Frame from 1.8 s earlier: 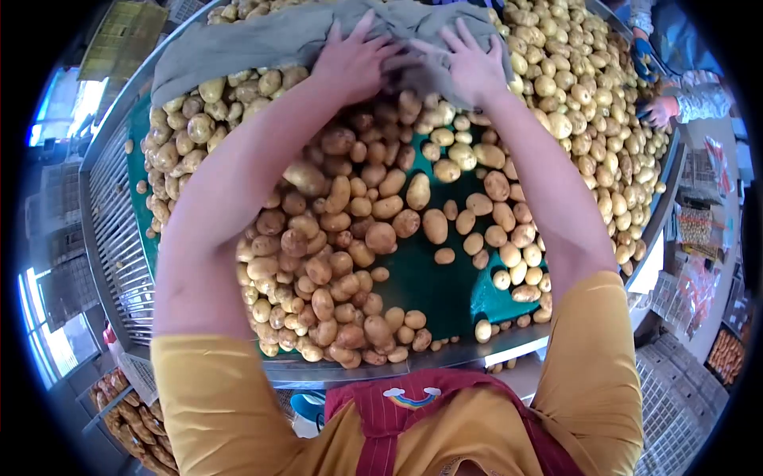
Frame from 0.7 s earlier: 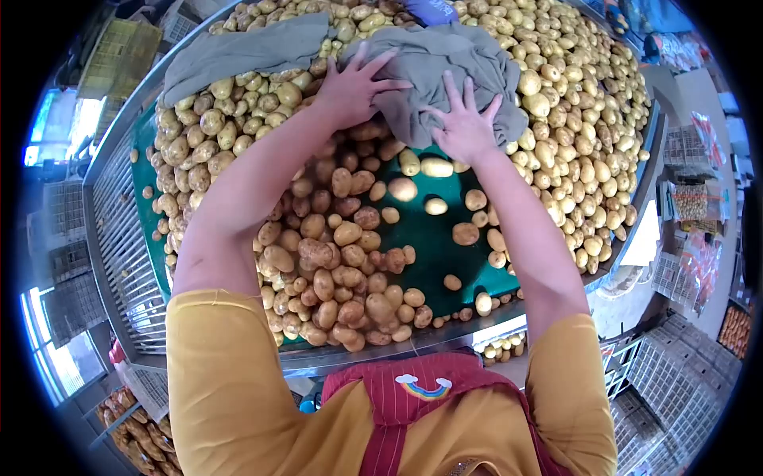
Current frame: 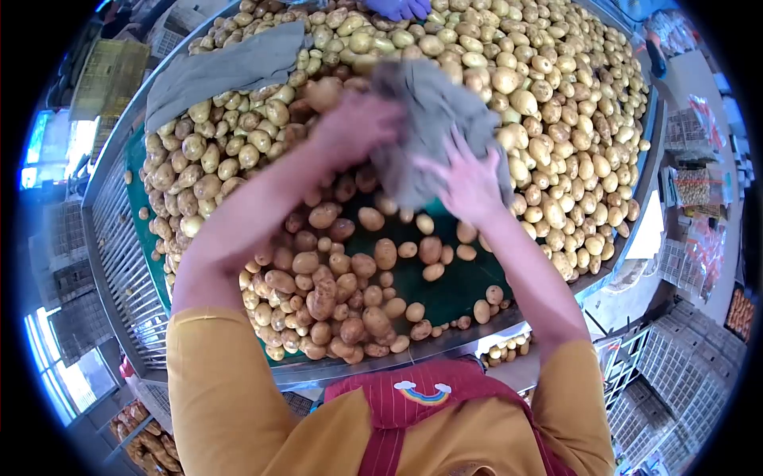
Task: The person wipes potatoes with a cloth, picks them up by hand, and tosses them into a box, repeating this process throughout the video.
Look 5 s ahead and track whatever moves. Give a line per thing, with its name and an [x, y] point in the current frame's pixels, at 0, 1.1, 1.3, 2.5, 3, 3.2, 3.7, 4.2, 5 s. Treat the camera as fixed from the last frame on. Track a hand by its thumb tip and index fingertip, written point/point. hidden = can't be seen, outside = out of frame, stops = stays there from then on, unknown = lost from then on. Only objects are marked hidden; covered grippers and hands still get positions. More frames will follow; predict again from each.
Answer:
grey cloth: [435, 125] [412, 123] [405, 183] [446, 181] [428, 182] [413, 191] [421, 169] [377, 251] [252, 289]
left hand: [370, 137]/[402, 135] [335, 155]/[361, 135] [345, 260]/[366, 213] [377, 223]/[397, 204] [365, 212]/[371, 193] [359, 250]/[371, 227] [370, 193]/[380, 165] [305, 288]/[286, 257] [435, 215]/[450, 200]
right hand: [434, 188]/[413, 163] [416, 180]/[403, 152] [416, 289]/[398, 263] [413, 259]/[399, 228] [469, 237]/[468, 206] [406, 317]/[397, 293] [411, 239]/[403, 200] [412, 350]/[408, 318] [508, 182]/[502, 173]

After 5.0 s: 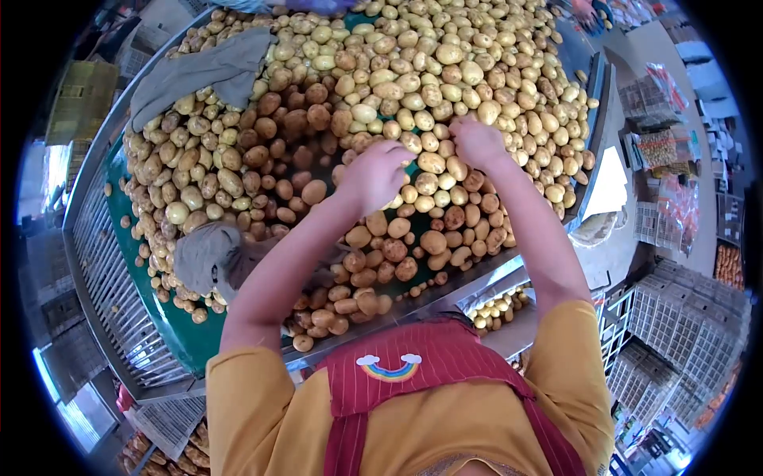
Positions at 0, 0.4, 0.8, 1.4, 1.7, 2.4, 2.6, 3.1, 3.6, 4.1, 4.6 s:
handful of small potatoes: hidden [479, 174] [441, 209] [479, 230] [438, 224] [488, 214] [487, 213] [483, 203] [584, 328] hidden hidden
small yellow potato: hidden [384, 198] [385, 190] [390, 212] [397, 234] hidden hidden hidden hidden hidden hidden
left hand: [396, 172]/[408, 157] [407, 208]/[414, 189] [388, 187]/[393, 178] [406, 214]/[401, 208] [397, 224]/[405, 215] [408, 246]/[407, 243] [408, 258]/[408, 250] [414, 257]/[432, 253] [420, 265]/[437, 254] [423, 259]/[438, 255] [436, 236]/[445, 221]
right hand: [461, 142]/[455, 136] [466, 169]/[465, 167] [423, 218]/[431, 202] [463, 221]/[461, 215] [431, 226]/[425, 225] [479, 210]/[477, 195] [474, 210]/[469, 195] [470, 204]/[464, 202] [595, 327]/[592, 316] [531, 263]/[533, 256] [475, 232]/[468, 221]

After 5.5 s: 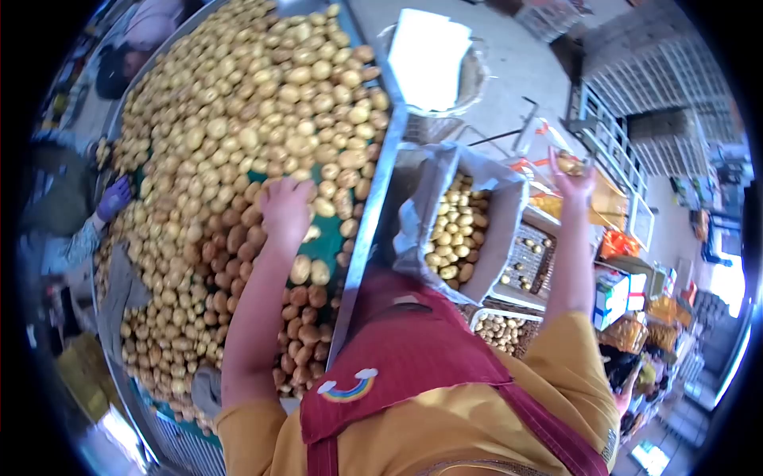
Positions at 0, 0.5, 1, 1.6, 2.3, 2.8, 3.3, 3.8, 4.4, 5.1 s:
large yellow potato: [286, 196] [346, 205] [407, 248] hidden hidden hidden hidden hidden hidden hidden
brownish potato: hidden hidden hidden hidden hidden [246, 81] [226, 89] [290, 109] hidden hidden
left hand: [304, 208]/[311, 184] [350, 219]/[321, 183] [406, 263]/[388, 225] [304, 272]/[287, 238] [248, 159]/[243, 140] [175, 156]/[172, 146] [169, 201]/[158, 184] [186, 211]/[169, 194] [210, 220]/[188, 203] [177, 219]/[175, 213]
right hand: [587, 166]/[565, 154] [385, 216]/[378, 193] [404, 254]/[397, 219] [516, 250]/[543, 218] [277, 154]/[263, 148] [242, 87]/[239, 86] [229, 80]/[224, 74] [291, 92]/[267, 83] [540, 244]/[546, 239] [182, 105]/[178, 100]

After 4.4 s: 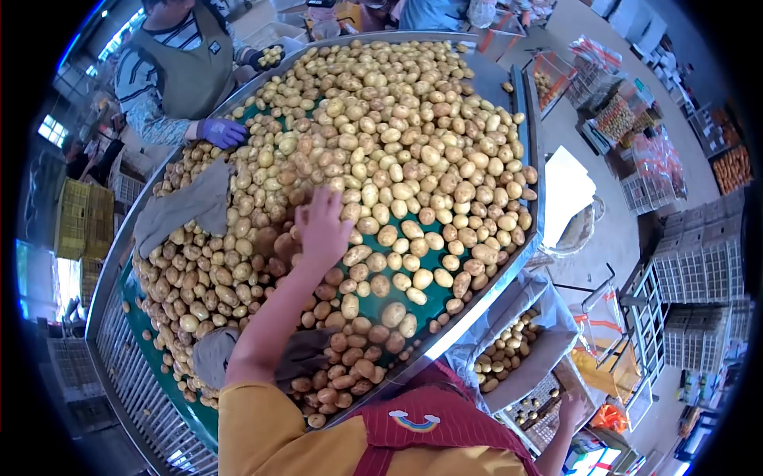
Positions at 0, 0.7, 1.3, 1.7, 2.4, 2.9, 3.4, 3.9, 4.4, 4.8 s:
small yellow potato: hidden [380, 104] [512, 262] hidden hidden hidden hidden hidden hidden hidden
handful of small potatoes: hidden hidden hidden hidden hidden hidden [353, 180] [339, 209] [371, 231] [376, 231]
yellow potato: hidden hidden hidden hidden hidden hidden hidden hidden [415, 160] [502, 235]
left hand: [347, 221]/[337, 191] [309, 193]/[309, 187] [372, 184]/[374, 165] [417, 241]/[424, 223] [364, 174]/[369, 159] [370, 195]/[380, 185] [355, 173]/[355, 169] [340, 195]/[343, 193] [378, 216]/[388, 211] [381, 219]/[392, 223]
right hand: [567, 386]/[573, 384] [378, 107]/[377, 99] [508, 243]/[509, 253] [558, 384]/[567, 381] [374, 192]/[374, 183] [405, 180]/[399, 172] [422, 142]/[419, 145] [418, 240]/[415, 235] [415, 162]/[410, 159] [500, 241]/[498, 228]

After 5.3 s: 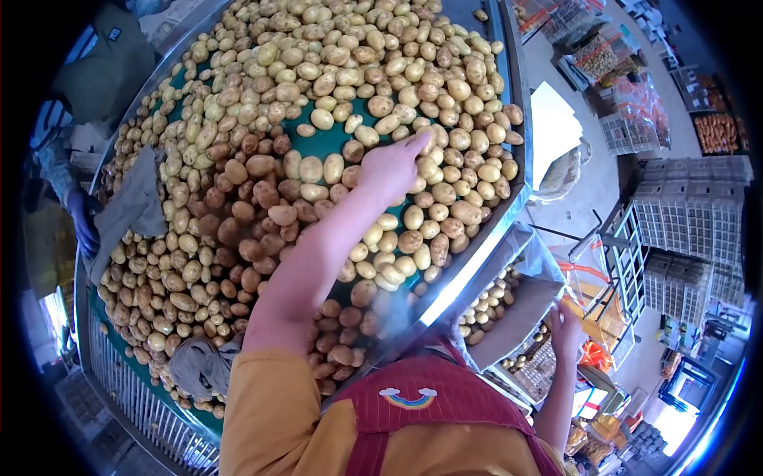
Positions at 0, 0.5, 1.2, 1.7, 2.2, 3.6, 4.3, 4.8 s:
grey cloth: [205, 365] [205, 365] [205, 365] [205, 365] [205, 365] [389, 200] [347, 242] [156, 184]
handful of small potatoes: [327, 198] [325, 194] [301, 132] [407, 255] [533, 297] hidden hidden hidden
left hand: [407, 168]/[425, 139] [328, 188]/[336, 177] [308, 125]/[305, 123] [371, 224]/[381, 217] [433, 302]/[441, 267] [383, 201]/[409, 164] [328, 275]/[296, 245] [111, 185]/[101, 147]
right hand: [553, 311]/[557, 302] [392, 137]/[400, 129] [444, 189]/[445, 189] [429, 236]/[399, 210] [557, 298]/[554, 281] [472, 211]/[487, 189] [390, 247]/[379, 229] [228, 25]/outside

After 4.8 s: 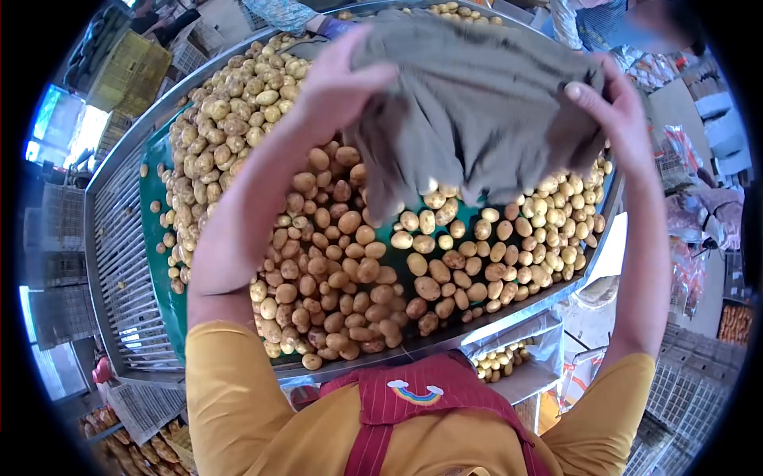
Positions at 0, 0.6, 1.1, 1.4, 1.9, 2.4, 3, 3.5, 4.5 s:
grey cloth: [471, 107] [394, 127] [401, 97] [413, 196] [409, 102] [424, 166] [416, 163] [418, 131] [414, 147]
left hand: [392, 62]/[392, 29] [376, 168]/[393, 134] [391, 122]/[390, 98] [367, 259]/[389, 231] [376, 109]/[408, 98] [401, 202]/[413, 180] [373, 174]/[377, 162] [406, 114]/[407, 90] [400, 110]/[411, 89]
right hand: [570, 87]/[569, 59] [411, 190]/[410, 145] [431, 139]/[427, 102] [464, 269]/[445, 236] [432, 145]/[421, 122] [442, 230]/[438, 206] [470, 192]/[456, 163] [433, 120]/[430, 109] [421, 111]/[424, 89]

